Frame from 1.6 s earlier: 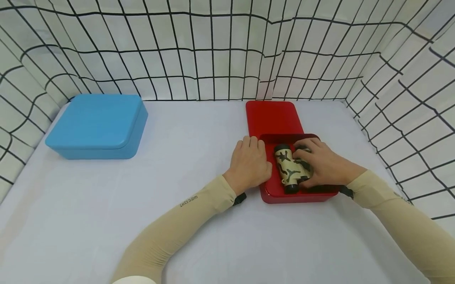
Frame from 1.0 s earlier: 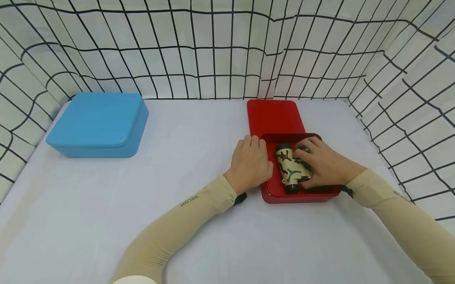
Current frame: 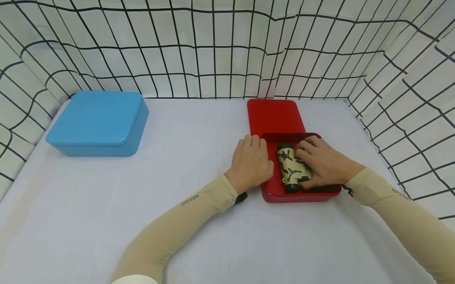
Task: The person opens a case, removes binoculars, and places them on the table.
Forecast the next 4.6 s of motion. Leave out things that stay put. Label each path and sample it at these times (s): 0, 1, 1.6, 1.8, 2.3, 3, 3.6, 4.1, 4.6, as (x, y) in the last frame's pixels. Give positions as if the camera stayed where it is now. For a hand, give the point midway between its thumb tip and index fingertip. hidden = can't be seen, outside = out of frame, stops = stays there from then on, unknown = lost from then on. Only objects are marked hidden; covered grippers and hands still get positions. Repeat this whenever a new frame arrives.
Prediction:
camouflage binoculars: (297, 167) (297, 167) (300, 166) (301, 164) (305, 160) (315, 154) (323, 150) (333, 146) (340, 144)
right hand: (288, 171) (287, 171) (289, 168) (292, 166) (295, 163) (304, 157) (312, 152) (322, 150) (329, 148)

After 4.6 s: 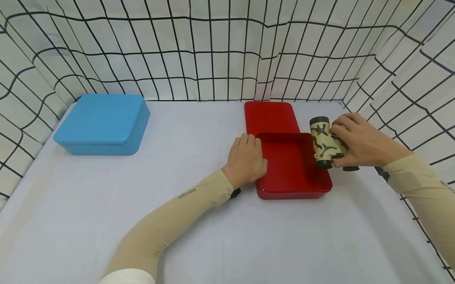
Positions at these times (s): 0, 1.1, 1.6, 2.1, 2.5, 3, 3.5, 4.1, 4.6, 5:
camouflage binoculars: (331, 143) (344, 142) (347, 144) (342, 149) (340, 152) (339, 153) (337, 154) stops
right hand: (321, 147) (332, 146) (333, 148) (328, 153) (327, 156) (325, 157) (324, 158) stops

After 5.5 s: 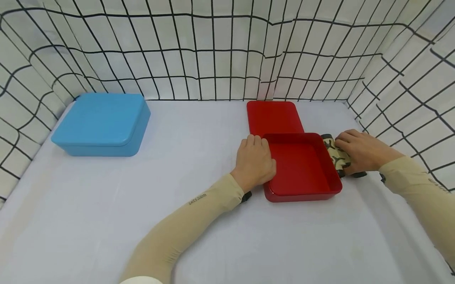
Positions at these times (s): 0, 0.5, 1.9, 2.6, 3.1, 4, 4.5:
left hand: (254, 157) (254, 157) (201, 122) (147, 107) (119, 100) (71, 97) (56, 101)
right hand: (327, 159) (329, 158) (296, 119) (254, 86) (222, 78) (172, 89) (153, 103)

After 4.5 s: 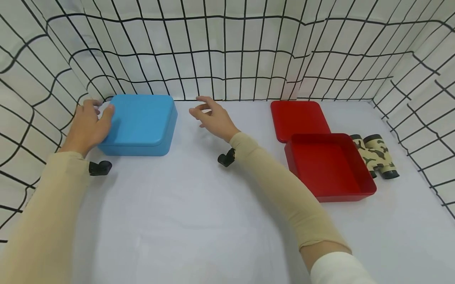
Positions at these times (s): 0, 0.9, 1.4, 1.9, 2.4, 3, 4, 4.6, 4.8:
blue lidded case: (138, 124) (134, 123) (135, 124) (140, 127) (143, 128) (150, 131) (164, 137) (172, 142) (174, 143)
left hand: (95, 103) (90, 116) (93, 120) (99, 124) (103, 125) (110, 128) (123, 133) (131, 137) (133, 138)
right hand: (185, 104) (163, 117) (161, 120) (163, 122) (166, 124) (173, 126) (187, 132) (195, 138) (197, 139)

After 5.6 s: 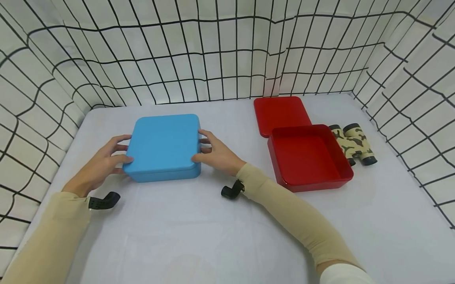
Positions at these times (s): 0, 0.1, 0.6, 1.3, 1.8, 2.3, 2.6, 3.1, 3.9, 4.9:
blue lidded case: (163, 147) (164, 148) (168, 149) (174, 152) (177, 155) (177, 158) (177, 159) (178, 163) stops
left hand: (125, 144) (126, 145) (130, 147) (135, 150) (137, 153) (137, 157) (138, 158) (138, 161) (139, 162) (140, 141)
right hand: (187, 142) (187, 143) (192, 144) (197, 148) (201, 150) (202, 154) (203, 155) (204, 158) (205, 159) (207, 147)

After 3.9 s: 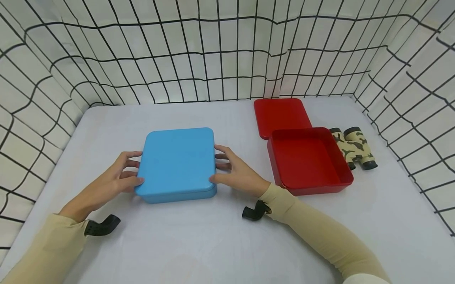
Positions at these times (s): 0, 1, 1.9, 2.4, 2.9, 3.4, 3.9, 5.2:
left hand: (136, 163) (138, 141) (140, 149) (141, 150) (141, 152) stops
right hand: (203, 160) (206, 148) (205, 150) (205, 151) stops

